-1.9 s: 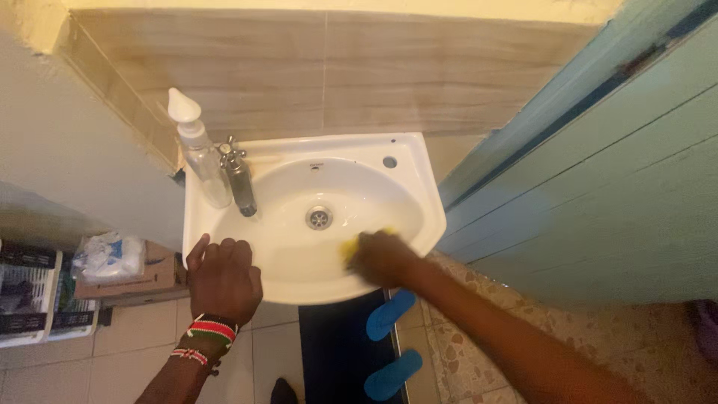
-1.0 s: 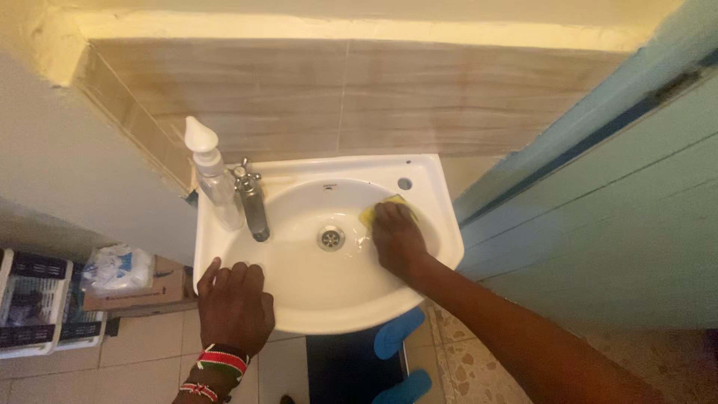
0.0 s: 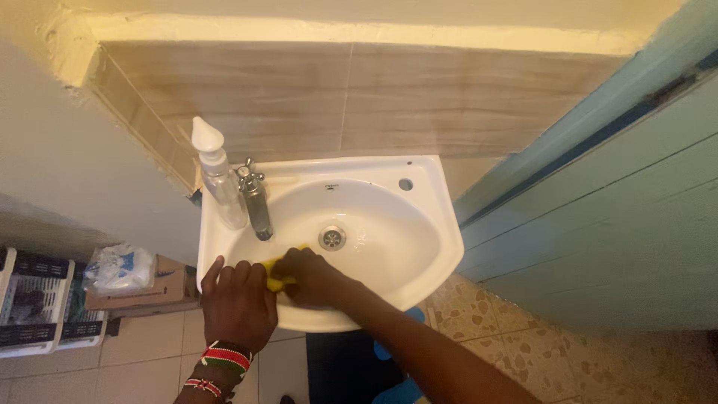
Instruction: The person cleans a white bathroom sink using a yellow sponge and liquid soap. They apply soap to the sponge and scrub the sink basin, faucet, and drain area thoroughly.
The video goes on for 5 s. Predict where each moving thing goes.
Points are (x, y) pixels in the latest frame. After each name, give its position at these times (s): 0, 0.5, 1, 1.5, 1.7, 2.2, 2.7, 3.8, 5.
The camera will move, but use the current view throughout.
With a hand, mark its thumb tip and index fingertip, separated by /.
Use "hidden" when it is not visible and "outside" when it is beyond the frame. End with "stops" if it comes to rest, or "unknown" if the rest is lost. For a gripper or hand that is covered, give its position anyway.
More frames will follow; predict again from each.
yellow sponge with green scouring side: (280, 267) (305, 267) (268, 261) (274, 253) (277, 276) (282, 274) (283, 266) (285, 242) (347, 226)
right hand: (288, 289)/(276, 276) (320, 276)/(312, 268) (273, 275)/(274, 271) (277, 252)/(284, 249) (280, 279)/(286, 274) (286, 271)/(291, 271) (283, 265)/(289, 264) (290, 270)/(271, 249) (347, 243)/(336, 237)

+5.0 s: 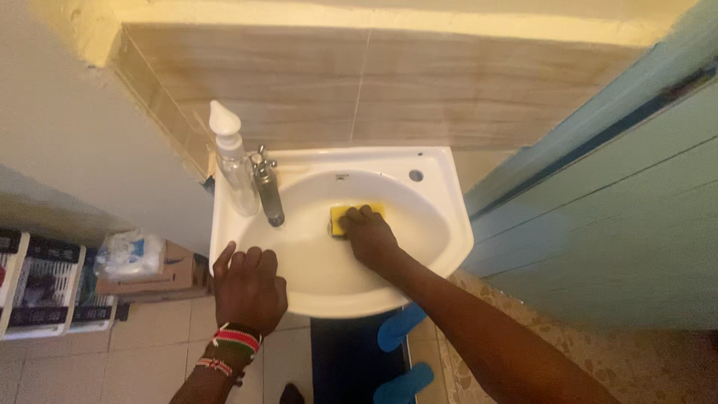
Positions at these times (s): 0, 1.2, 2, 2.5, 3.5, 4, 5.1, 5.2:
yellow sponge with green scouring side: (355, 217) (355, 217) (356, 224) (355, 227) (256, 242) (259, 234) (264, 239) (263, 241)
left hand: (273, 276)/(270, 270) (274, 275)/(268, 269) (275, 277)/(271, 267) (274, 276)/(271, 271) (280, 274)/(269, 251) (284, 279)/(277, 275) (283, 275)/(280, 271) (275, 277)/(273, 274)
right hand: (354, 234)/(344, 228) (355, 249)/(356, 236) (357, 254)/(358, 243) (365, 256)/(363, 242) (264, 243)/(266, 247) (260, 236)/(262, 234) (266, 227)/(269, 223) (263, 224)/(266, 216)

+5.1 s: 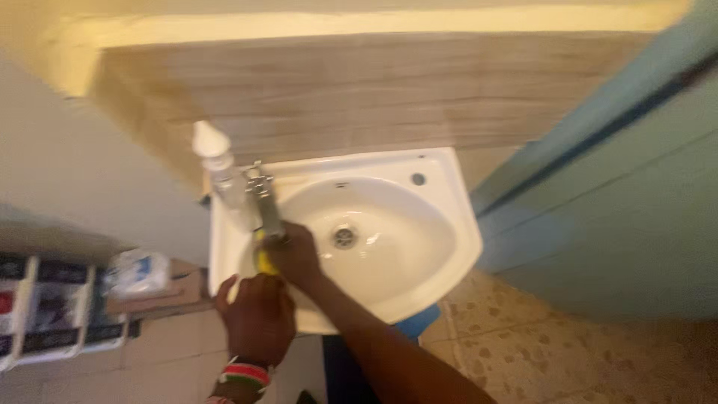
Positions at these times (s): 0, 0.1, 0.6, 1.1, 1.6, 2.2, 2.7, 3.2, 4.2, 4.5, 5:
yellow sponge with green scouring side: (265, 255) (264, 257) (276, 244) (271, 252) (267, 254) (288, 217) (273, 251) (289, 220) (283, 218) (270, 238) (277, 263)
left hand: (285, 292)/(282, 287) (278, 294)/(276, 290) (279, 293)/(275, 292) (282, 291)/(278, 290) (286, 291)/(281, 289) (282, 300)/(278, 298) (283, 297)/(279, 295) (283, 299)/(278, 297) stops
right hand: (267, 242)/(269, 238) (263, 239)/(266, 231) (275, 219)/(275, 219) (267, 229)/(272, 223) (268, 241)/(273, 242) (293, 203)/(294, 207) (283, 219)/(282, 222) (294, 204)/(297, 208) (290, 201)/(287, 211) (278, 214)/(280, 217) (267, 244)/(269, 243)

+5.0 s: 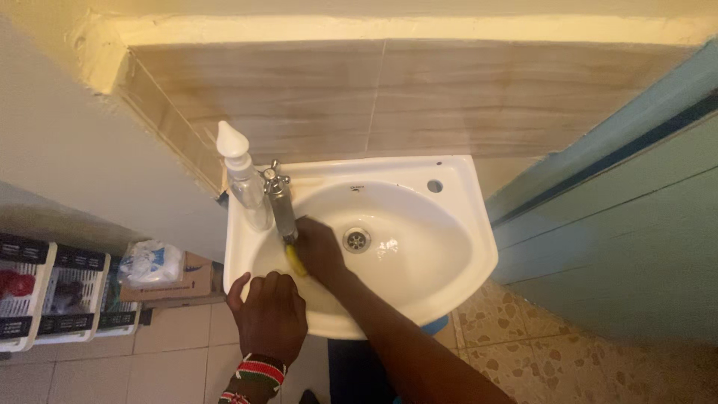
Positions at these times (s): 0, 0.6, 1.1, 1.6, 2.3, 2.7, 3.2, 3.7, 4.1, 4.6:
yellow sponge with green scouring side: (295, 257) (298, 242) (291, 256) (265, 261) (325, 292) (312, 294) (325, 299) (403, 212) (416, 235) (384, 228)
left hand: (296, 292)/(292, 293) (299, 290)/(295, 289) (310, 298)/(299, 296) (331, 333)/(307, 298) (331, 334)/(295, 291) (334, 334)/(305, 268) (331, 329)/(303, 273) (330, 331)/(299, 291) (331, 333)/(304, 290) (332, 334)/(305, 289)
right hand: (287, 238)/(289, 237) (300, 240)/(306, 239) (289, 251)/(299, 259) (268, 268)/(271, 266) (322, 295)/(321, 289) (313, 298)/(311, 291) (332, 308)/(335, 299) (395, 247)/(393, 232) (395, 251)/(395, 236) (375, 256)/(366, 241)

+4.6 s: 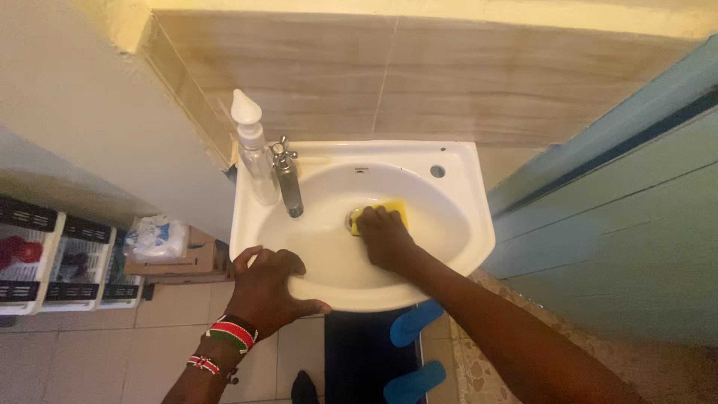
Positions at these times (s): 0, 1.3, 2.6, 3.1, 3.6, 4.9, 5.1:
yellow sponge with green scouring side: (380, 215) (379, 218) (362, 270) (417, 238) (321, 207) (273, 225) (306, 201)
right hand: (371, 242)/(362, 228) (371, 241)/(369, 229) (373, 276)/(371, 273) (409, 257)/(413, 248) (314, 239)/(299, 216) (277, 239)/(288, 224) (310, 189)/(315, 190)

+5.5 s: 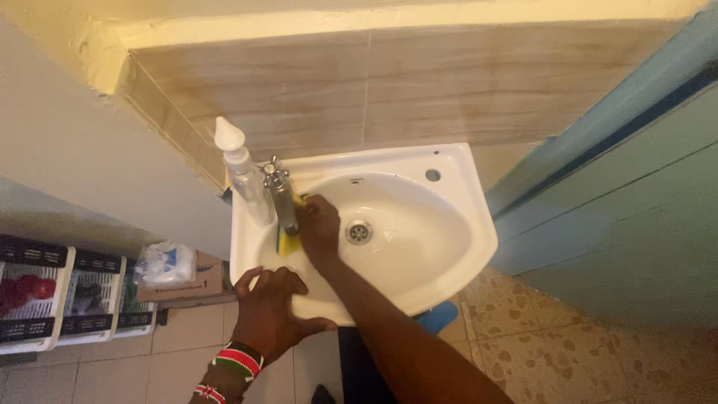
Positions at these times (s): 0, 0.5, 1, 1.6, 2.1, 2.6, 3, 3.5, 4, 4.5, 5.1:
yellow sponge with green scouring side: (289, 230) (312, 207) (291, 265) (302, 242) (281, 261) (284, 256) (288, 244) (330, 291) (366, 248) (394, 213) (391, 213)
right hand: (300, 200)/(302, 202) (315, 192)/(320, 198) (288, 268)/(290, 264) (303, 254)/(306, 242) (288, 255)/(285, 246) (294, 279)/(292, 268) (299, 260)/(297, 253) (339, 295)/(339, 287) (362, 294)/(373, 291) (400, 233)/(396, 214) (397, 223)/(394, 200)

